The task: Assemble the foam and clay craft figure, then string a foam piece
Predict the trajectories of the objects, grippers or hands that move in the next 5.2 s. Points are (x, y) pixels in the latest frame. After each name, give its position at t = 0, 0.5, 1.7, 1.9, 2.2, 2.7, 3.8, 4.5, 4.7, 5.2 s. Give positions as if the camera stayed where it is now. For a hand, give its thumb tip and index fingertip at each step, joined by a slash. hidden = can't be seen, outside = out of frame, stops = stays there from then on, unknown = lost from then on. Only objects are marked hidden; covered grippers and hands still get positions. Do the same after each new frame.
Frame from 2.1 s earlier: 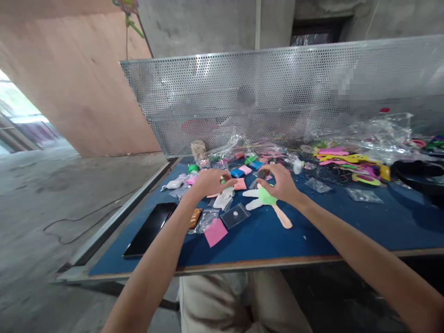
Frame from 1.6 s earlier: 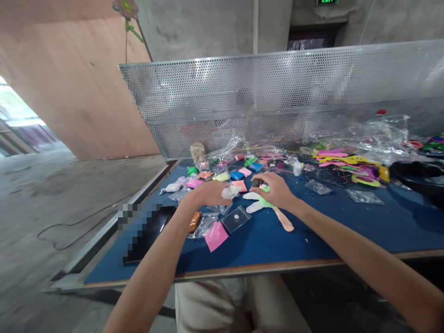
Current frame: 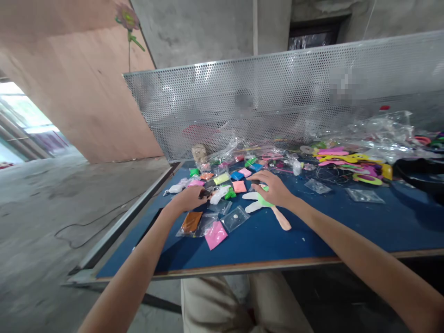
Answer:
dark brown clay lump: (257, 182) (260, 179) (270, 186) (268, 182) (267, 183) (271, 181) (266, 187) (263, 196) (263, 193) hidden
small clear zip bag: hidden (223, 170) (247, 183) (247, 183) (248, 185) (249, 183) (248, 185) (244, 191) (243, 188) (239, 189)
black clay packet: (204, 194) hidden (186, 203) stops
left hand: (208, 198)/(205, 197) (225, 171)/(226, 166) (247, 186)/(248, 183) (246, 187)/(248, 180) (247, 190)/(250, 182) (251, 187)/(247, 191) (246, 184)/(247, 182) (251, 191)/(246, 196) (250, 189)/(245, 190) (249, 193)/(247, 196)
right hand: (255, 186)/(248, 181) (262, 181)/(253, 179) (257, 182)/(252, 179) (257, 180)/(253, 180) (254, 184)/(254, 186) (259, 176)/(256, 181) (254, 191)/(247, 178) (256, 194)/(242, 186) (258, 192)/(244, 183) (253, 200)/(240, 188)

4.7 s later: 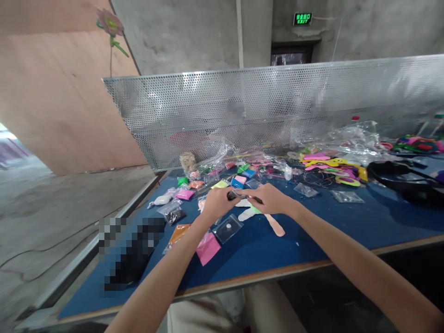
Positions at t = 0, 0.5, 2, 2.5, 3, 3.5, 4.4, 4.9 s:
dark brown clay lump: (257, 200) hidden (231, 196) (233, 195) (236, 196) (234, 196) (235, 198) (235, 203)
right hand: (251, 200)/(236, 191) (247, 208)/(233, 196) (259, 178)/(256, 190) (247, 196)/(244, 189) (245, 200)/(238, 188) (245, 200)/(238, 195) (242, 200)/(236, 195) (239, 204)/(240, 191)

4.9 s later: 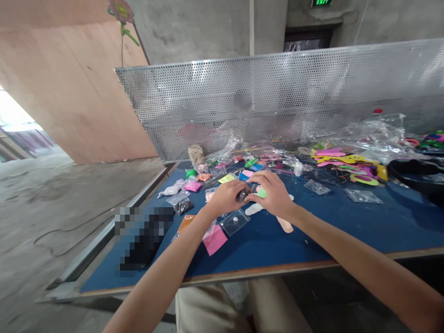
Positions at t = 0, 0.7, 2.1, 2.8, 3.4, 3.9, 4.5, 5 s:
dark brown clay lump: (242, 196) (245, 200) (243, 190) (245, 187) (246, 187) (247, 188) (248, 190) (251, 197)
left hand: (250, 198)/(249, 194) (249, 199)/(247, 199) (254, 198)/(250, 185) (253, 193)/(252, 185) (251, 193)/(252, 183) (251, 193)/(251, 182) (252, 192)/(252, 188) (254, 192)/(255, 187)
right hand: (246, 197)/(248, 184) (247, 197)/(242, 186) (254, 189)/(254, 188) (257, 185)/(255, 187) (257, 187)/(254, 187) (258, 186)/(255, 187) (259, 184)/(255, 186) (256, 182)/(257, 184)

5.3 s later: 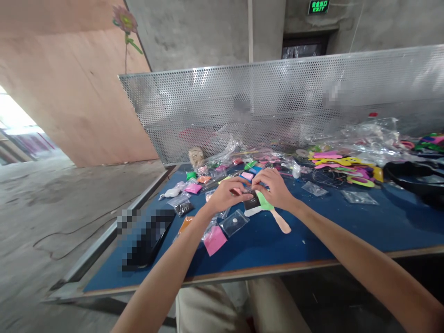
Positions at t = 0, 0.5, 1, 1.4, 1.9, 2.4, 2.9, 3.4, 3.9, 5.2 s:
dark brown clay lump: (252, 201) (248, 187) (247, 189) (245, 189) (244, 192) (239, 183) (244, 190) (244, 197) (247, 205) (247, 201)
small clear zip bag: (252, 198) (249, 186) (248, 188) (245, 188) (245, 191) (241, 183) (245, 190) (244, 197) (247, 205) (247, 201)
left hand: (252, 197)/(247, 198) (254, 194)/(251, 189) (252, 195)/(248, 195) (251, 195)/(246, 194) (249, 198)/(246, 191) (240, 188)/(248, 178) (244, 195)/(246, 188) (243, 200)/(247, 193) (249, 205)/(249, 200) (249, 204)/(246, 205)
right hand: (253, 185)/(254, 188) (259, 179)/(258, 181) (257, 188)/(250, 181) (256, 191)/(248, 183) (251, 193)/(247, 182) (251, 188)/(244, 185) (248, 196)/(255, 189) (247, 198)/(247, 190) (250, 198)/(253, 195) (246, 200)/(252, 196)

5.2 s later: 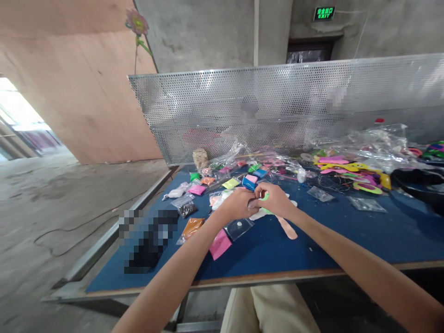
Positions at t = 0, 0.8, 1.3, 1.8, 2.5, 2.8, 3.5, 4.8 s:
dark brown clay lump: (253, 204) (250, 199) (248, 196) (247, 194) (249, 195) (245, 192) (254, 197) (218, 191)
small clear zip bag: (253, 204) (251, 200) (249, 196) (249, 194) (250, 195) (249, 192) (254, 196) (218, 190)
left hand: (255, 207)/(252, 209) (257, 205)/(254, 204) (256, 197)/(253, 197) (262, 203)/(256, 198) (261, 198)/(264, 197) (256, 192)/(256, 194) (253, 191)/(254, 191) (214, 179)/(213, 176)
right hand: (252, 203)/(258, 200) (256, 201)/(255, 192) (260, 195)/(254, 188) (256, 195)/(257, 195) (261, 192)/(262, 196) (261, 190)/(263, 193) (262, 189)/(262, 192) (266, 186)/(265, 189)

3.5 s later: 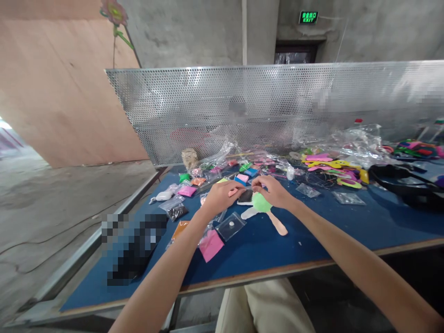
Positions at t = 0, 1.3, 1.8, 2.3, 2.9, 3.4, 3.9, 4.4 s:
foam dragonfly figure with green clay body: (262, 203) (262, 203) (262, 202) (261, 192) (269, 167) (247, 185) (243, 180) (244, 184)
dark brown clay lump: (246, 196) (209, 192) (209, 192) (209, 192) (209, 192) hidden hidden hidden
small clear zip bag: (246, 195) (210, 191) (210, 191) (210, 191) (210, 191) hidden hidden hidden
black clay packet: (177, 212) hidden (175, 213) (187, 199) (193, 198) stops
left hand: (244, 191)/(246, 190) (204, 180)/(203, 177) (188, 205)/(179, 197) (188, 191)/(183, 188) (192, 180)/(186, 177) (230, 177)/(233, 172) (227, 177)/(230, 172) (228, 180)/(231, 176)
right hand: (253, 188)/(254, 191) (257, 186)/(256, 189) (264, 210)/(255, 187) (264, 204)/(255, 184) (271, 174)/(272, 159) (252, 194)/(238, 192) (254, 189)/(257, 166) (261, 183)/(258, 186)

